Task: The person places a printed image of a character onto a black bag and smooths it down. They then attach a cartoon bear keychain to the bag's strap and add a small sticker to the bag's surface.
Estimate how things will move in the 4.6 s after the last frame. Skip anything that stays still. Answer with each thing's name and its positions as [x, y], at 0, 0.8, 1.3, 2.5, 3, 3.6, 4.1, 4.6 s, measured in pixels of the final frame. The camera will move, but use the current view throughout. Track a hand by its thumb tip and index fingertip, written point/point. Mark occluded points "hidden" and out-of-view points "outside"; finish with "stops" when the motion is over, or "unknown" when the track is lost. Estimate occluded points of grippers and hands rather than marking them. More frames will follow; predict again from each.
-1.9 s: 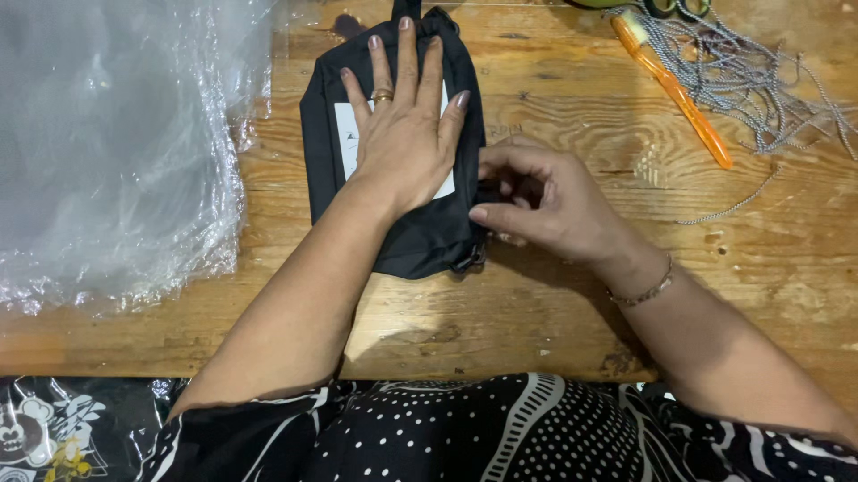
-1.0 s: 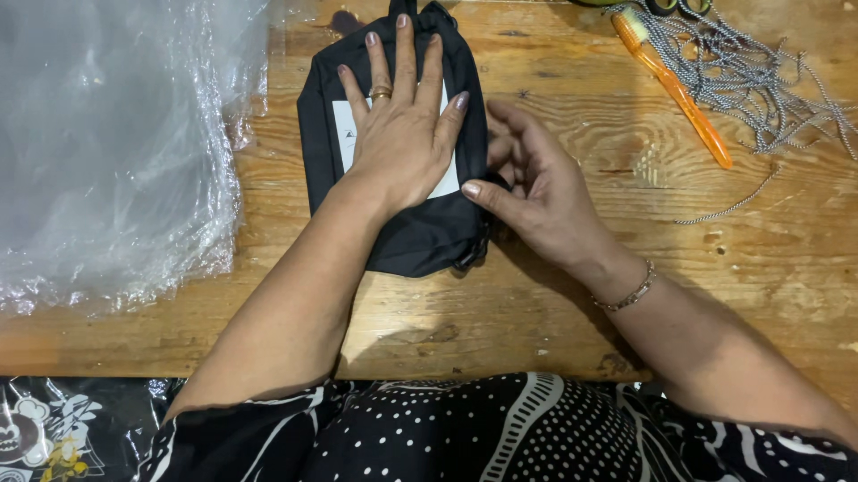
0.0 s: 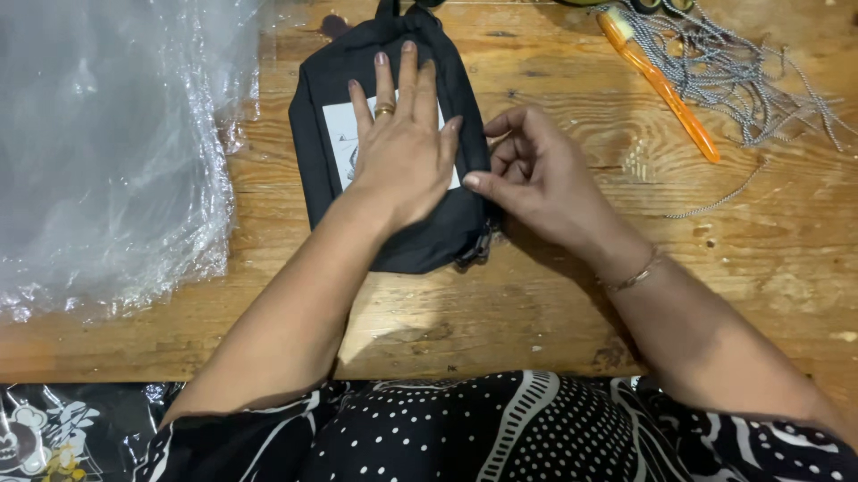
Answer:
black pouch with Shanks print: [390, 143] [389, 138] [390, 136] [395, 135] [375, 205] [387, 202] [395, 204] [396, 208]
left hand: [459, 119]/[429, 61] [460, 118]/[437, 59] [480, 129]/[440, 69] [469, 156]/[464, 94] [431, 135]/[428, 96] [467, 135]/[464, 86] [472, 131]/[476, 97] [481, 145]/[491, 90]
right hand: [468, 182]/[487, 136] [460, 241]/[483, 196] [494, 211]/[486, 182] [466, 207]/[474, 206] [475, 147]/[476, 103] [490, 125]/[486, 83] [496, 117]/[506, 115] [501, 133]/[511, 108]

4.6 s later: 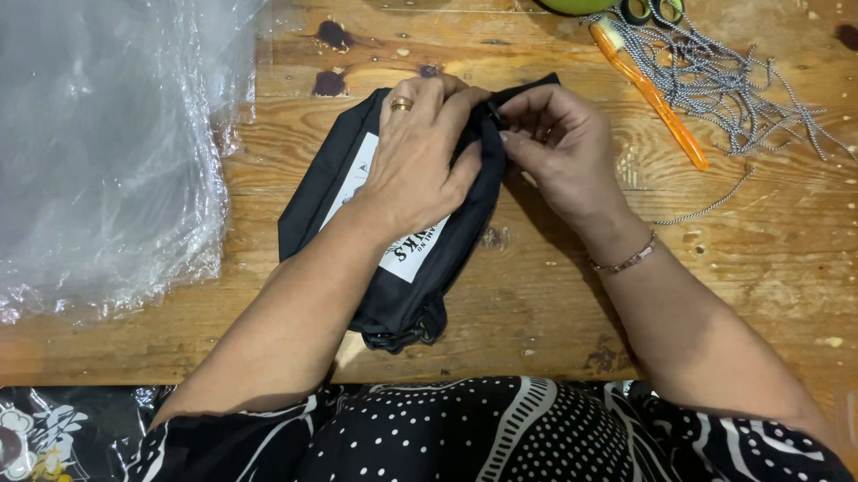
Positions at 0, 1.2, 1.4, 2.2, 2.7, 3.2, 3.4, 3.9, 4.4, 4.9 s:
left hand: [474, 149]/[485, 96] [489, 168]/[468, 112] [491, 171]/[468, 111] [494, 173]/[461, 113] [482, 171]/[462, 116] [463, 165]/[459, 121] [465, 163]/[458, 119] [464, 166]/[453, 118] [476, 182]/[473, 122] [474, 175]/[470, 140]
right hand: [495, 138]/[504, 114] [497, 139]/[487, 111] [508, 139]/[494, 100] [496, 135]/[497, 124] [491, 149]/[494, 147] [484, 142]/[487, 132] [480, 146]/[493, 139] [493, 148]/[469, 125] [492, 153]/[482, 145] [489, 147]/[495, 150]

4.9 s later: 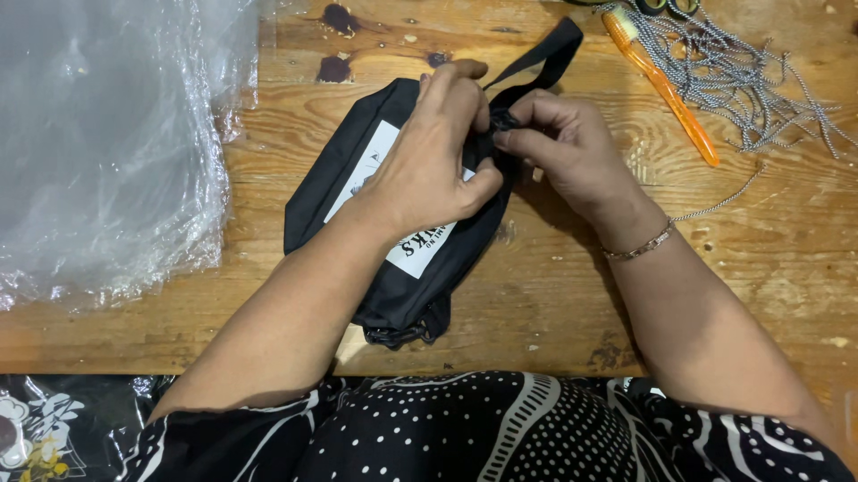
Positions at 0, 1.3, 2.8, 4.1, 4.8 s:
black pouch with Shanks print: [395, 202] [387, 197] [358, 135] [362, 103] [362, 104]
left hand: [482, 165]/[479, 129] [479, 151]/[470, 123] [452, 101]/[400, 34] [458, 97]/[403, 38] [460, 96]/[403, 39]
right hand: [497, 138]/[503, 141] [495, 133]/[483, 97] [421, 264]/[424, 247] [449, 212]/[448, 196] [447, 198]/[462, 173]

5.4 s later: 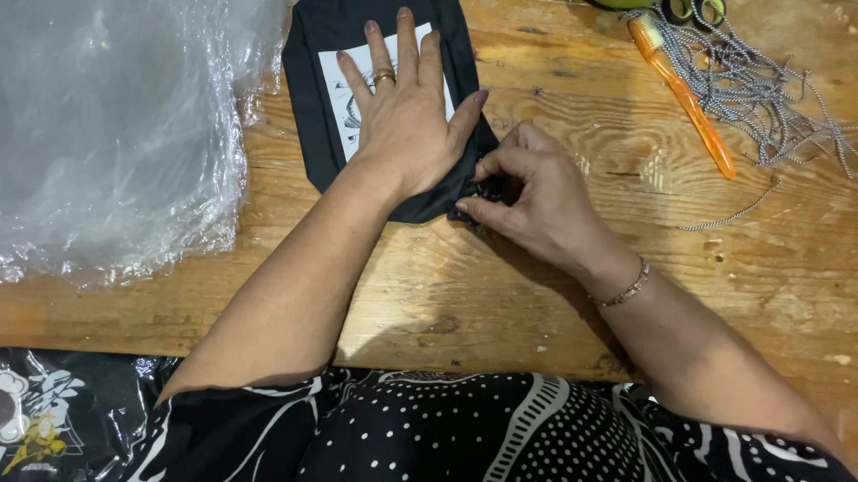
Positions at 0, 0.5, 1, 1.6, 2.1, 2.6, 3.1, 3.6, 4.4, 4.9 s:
black pouch with Shanks print: [386, 95] [386, 95] [387, 95] [392, 99] [393, 99] [398, 100] [397, 108] [465, 174] [475, 217] [476, 221]
left hand: [486, 90]/[430, 31] [486, 90]/[430, 32] [485, 90]/[430, 34] [473, 135]/[449, 104] [460, 118]/[440, 116] [472, 128]/[452, 128] [471, 102]/[464, 88] [483, 101]/[465, 79] [481, 148]/[455, 140] [478, 138]/[462, 149]
right hand: [462, 203]/[478, 179] [460, 203]/[473, 180] [459, 202]/[467, 184] [460, 201]/[487, 183] [456, 200]/[473, 141] [481, 158]/[477, 134] [452, 191]/[465, 139] [477, 170]/[512, 91] [515, 121]/[515, 125] [507, 131]/[501, 129]

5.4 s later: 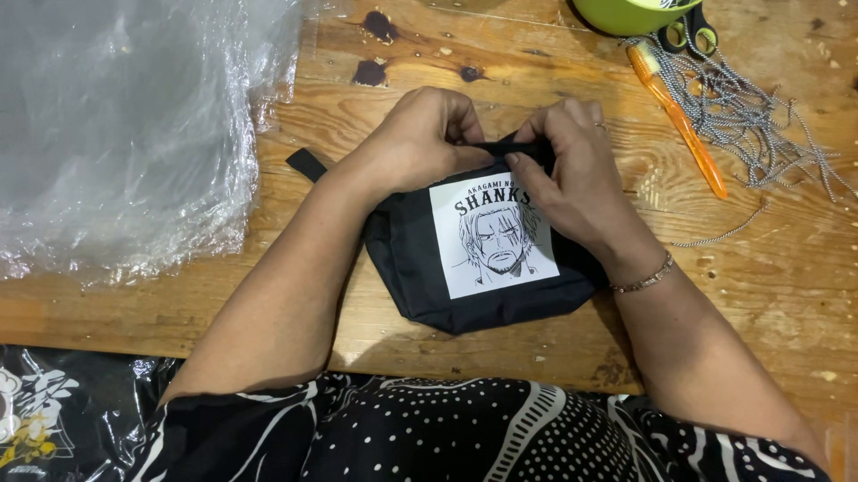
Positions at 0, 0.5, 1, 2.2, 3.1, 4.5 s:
black pouch with Shanks print: [484, 234] [493, 229] [490, 221] [495, 200] [498, 186] [489, 168]
left hand: [489, 158]/[478, 154] [472, 148]/[443, 152] [456, 136]/[431, 148] [543, 161]/[505, 89] [511, 129]/[484, 74] [451, 98]/[436, 76]
right hand: [513, 157]/[524, 146] [539, 140]/[545, 145] [538, 137]/[552, 128] [503, 188]/[512, 113] [491, 165]/[521, 98] [539, 136]/[561, 90]

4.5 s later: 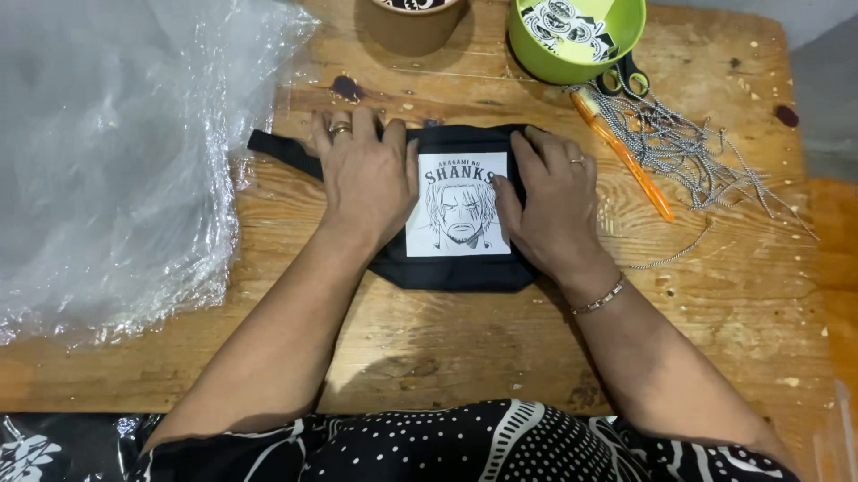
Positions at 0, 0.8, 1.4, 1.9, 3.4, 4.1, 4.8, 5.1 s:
black pouch with Shanks print: [456, 206] [456, 205] [447, 199] [442, 189] [444, 197] stops
maroon and white bear-like cutout: hidden hidden outside outside outside [453, 113] [441, 131] [469, 162]
left hand: [414, 147]/[399, 128] [496, 207]/[468, 142] [464, 159]/[421, 93] [456, 133]/[448, 105] outside [429, 103]/[428, 104] [432, 136]/[423, 109] [445, 150]/[437, 102]
right hand: [495, 176]/[510, 135] [468, 197]/[496, 137] [461, 188]/[491, 129] [470, 134]/[469, 105] outside [485, 129]/[483, 108] [478, 158]/[477, 142] [493, 156]/[496, 141]

